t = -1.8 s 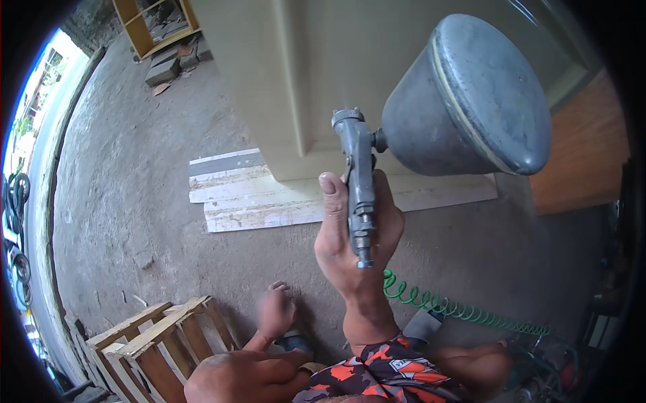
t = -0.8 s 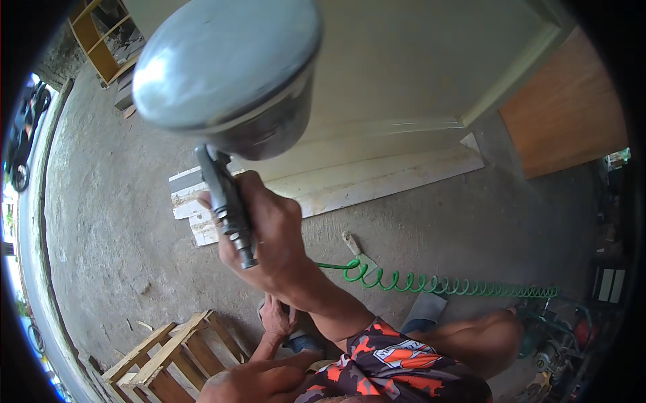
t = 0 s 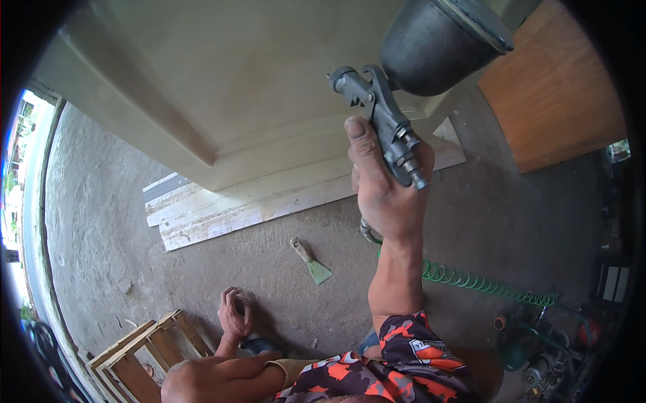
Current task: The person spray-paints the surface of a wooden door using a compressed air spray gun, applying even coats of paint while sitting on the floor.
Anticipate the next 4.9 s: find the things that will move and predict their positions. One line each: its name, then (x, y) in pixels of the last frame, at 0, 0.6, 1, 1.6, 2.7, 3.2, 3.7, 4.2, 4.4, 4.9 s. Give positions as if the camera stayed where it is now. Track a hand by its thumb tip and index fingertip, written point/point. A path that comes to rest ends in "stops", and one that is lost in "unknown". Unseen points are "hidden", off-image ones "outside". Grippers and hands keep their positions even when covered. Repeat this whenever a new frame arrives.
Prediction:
metal spray gun with paint cup: (409, 73) (511, 89) (533, 99) (545, 105) (414, 92) (221, 137) (148, 183) (156, 160) (192, 141) (346, 94)
left hand: (245, 306)/(238, 292) (241, 305)/(234, 291) (241, 304)/(234, 290) (239, 304)/(231, 289) (246, 307)/(236, 292) (252, 307)/(241, 291) (262, 310)/(251, 292) (260, 311)/(251, 296) (252, 307)/(242, 293) (247, 307)/(238, 293)
right hand: (347, 122)/(351, 141) (483, 103)/(474, 123) (518, 105)/(510, 121) (528, 102)/(521, 112) (348, 128)/(354, 157) (172, 195)/(191, 207) (114, 233)/(128, 231) (136, 230)/(138, 220) (150, 215)/(171, 219) (276, 156)/(294, 174)

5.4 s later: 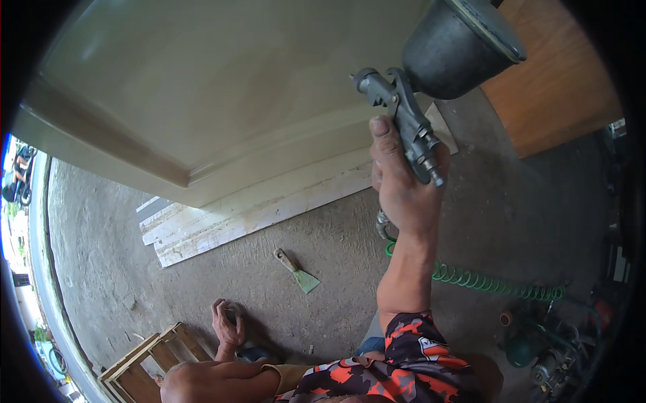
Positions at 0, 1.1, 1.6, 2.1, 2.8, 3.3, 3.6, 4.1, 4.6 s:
metal spray gun with paint cup: (429, 76) (526, 94) (509, 96) (426, 113) (168, 213) (144, 219) (127, 220) (190, 171) (314, 121)
left hand: (237, 316)/(228, 303) (235, 316)/(224, 302) (234, 318)/(223, 304) (240, 317)/(230, 303) (248, 316)/(237, 303) (263, 324)/(251, 306) (258, 323)/(247, 307) (245, 316)/(235, 303) (241, 316)/(231, 303)
right hand: (370, 121)/(376, 142) (505, 98)/(502, 117) (476, 112)/(471, 129) (350, 148)/(354, 172) (137, 250)/(153, 252) (134, 266)/(131, 255) (133, 267)/(131, 259) (160, 235)/(177, 239) (255, 187)/(276, 200)

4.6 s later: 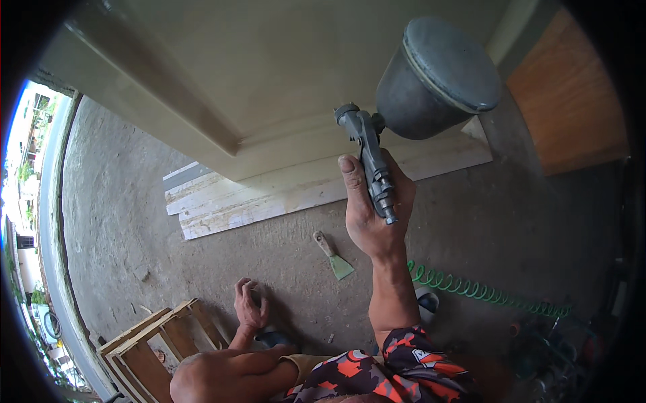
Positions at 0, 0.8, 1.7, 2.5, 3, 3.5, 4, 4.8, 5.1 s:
metal spray gun with paint cup: (406, 106) (529, 117) (557, 125) (468, 125) (316, 147) (210, 171) (195, 167) (406, 108) (473, 107)
left hand: (264, 298)/(255, 283) (258, 299)/(251, 284) (254, 297)/(247, 284) (262, 299)/(254, 285) (268, 300)/(259, 286) (277, 304)/(266, 288) (273, 303)/(264, 287) (261, 300)/(254, 285) (258, 299)/(252, 284)
right hand: (340, 158)/(353, 175) (497, 132)/(492, 146) (537, 127)/(530, 140) (405, 153)/(404, 172) (240, 193)/(258, 201) (165, 220)/(179, 219) (172, 223)/(183, 219) (348, 156)/(361, 179) (424, 141)/(424, 161)

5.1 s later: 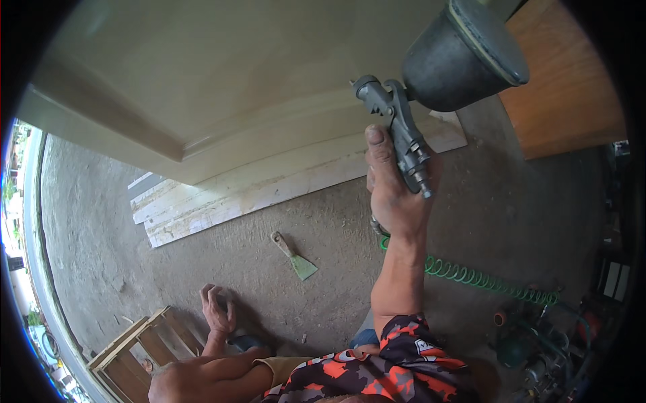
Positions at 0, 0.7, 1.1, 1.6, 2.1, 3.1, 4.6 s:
metal spray gun with paint cup: (429, 83) (526, 99) (535, 107) (473, 103) (322, 119) (134, 218) (453, 89)
left hand: (227, 302)/(219, 289) (225, 302)/(216, 288) (225, 302)/(216, 288) (228, 303)/(218, 288) (232, 302)/(223, 289) (252, 310)/(241, 294) (226, 301)/(220, 290)
right hand: (366, 128)/(371, 151) (497, 108)/(491, 123) (508, 109)/(501, 123) (423, 125)/(420, 145) (252, 174)/(265, 198) (136, 255)/(138, 250) (402, 124)/(403, 143)

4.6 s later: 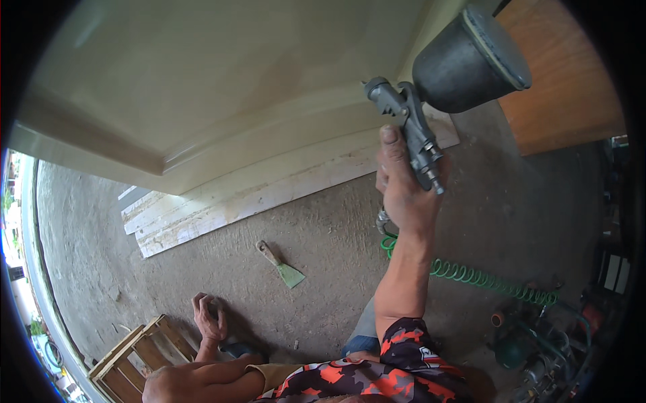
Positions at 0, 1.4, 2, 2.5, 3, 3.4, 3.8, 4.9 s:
metal spray gun with paint cup: (439, 86) (490, 107) (331, 146) (198, 225) (131, 254) (168, 224) (240, 167) (501, 106)
left hand: (218, 308)/(211, 297) (217, 309)/(209, 298) (225, 309)/(217, 298) (229, 311)/(219, 299) (246, 319)/(234, 301) (235, 315)/(223, 299) (223, 310)/(215, 299) (216, 310)/(203, 296)
right hand: (382, 127)/(383, 148) (448, 123)/(444, 144) (251, 191)/(265, 212) (143, 246)/(158, 244) (129, 262)/(134, 254) (143, 257)/(146, 257) (194, 227)/(215, 236) (471, 123)/(468, 148)

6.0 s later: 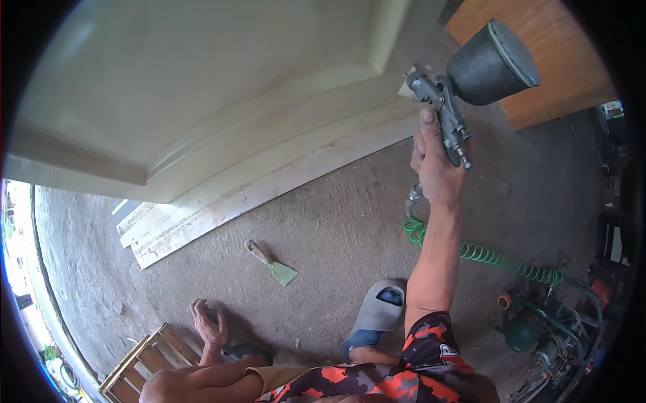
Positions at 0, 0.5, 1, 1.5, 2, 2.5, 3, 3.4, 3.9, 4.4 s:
metal spray gun with paint cup: (466, 81) (336, 118) (182, 206) (142, 238) (158, 192) (261, 121) (409, 79) (482, 76) (497, 70) (463, 86)
left hand: (217, 314)/(204, 301) (221, 312)/(209, 301) (228, 314)/(213, 302) (246, 323)/(229, 304) (226, 314)/(214, 304) (220, 314)/(209, 303) stops
right hand: (420, 108)/(420, 134) (269, 172)/(283, 191) (148, 243)/(164, 245) (137, 269)/(138, 263) (141, 247)/(151, 245) (225, 191)/(245, 204) (371, 123)/(375, 139) (459, 100)/(459, 124) (472, 81)/(470, 99) (418, 111)/(420, 133)

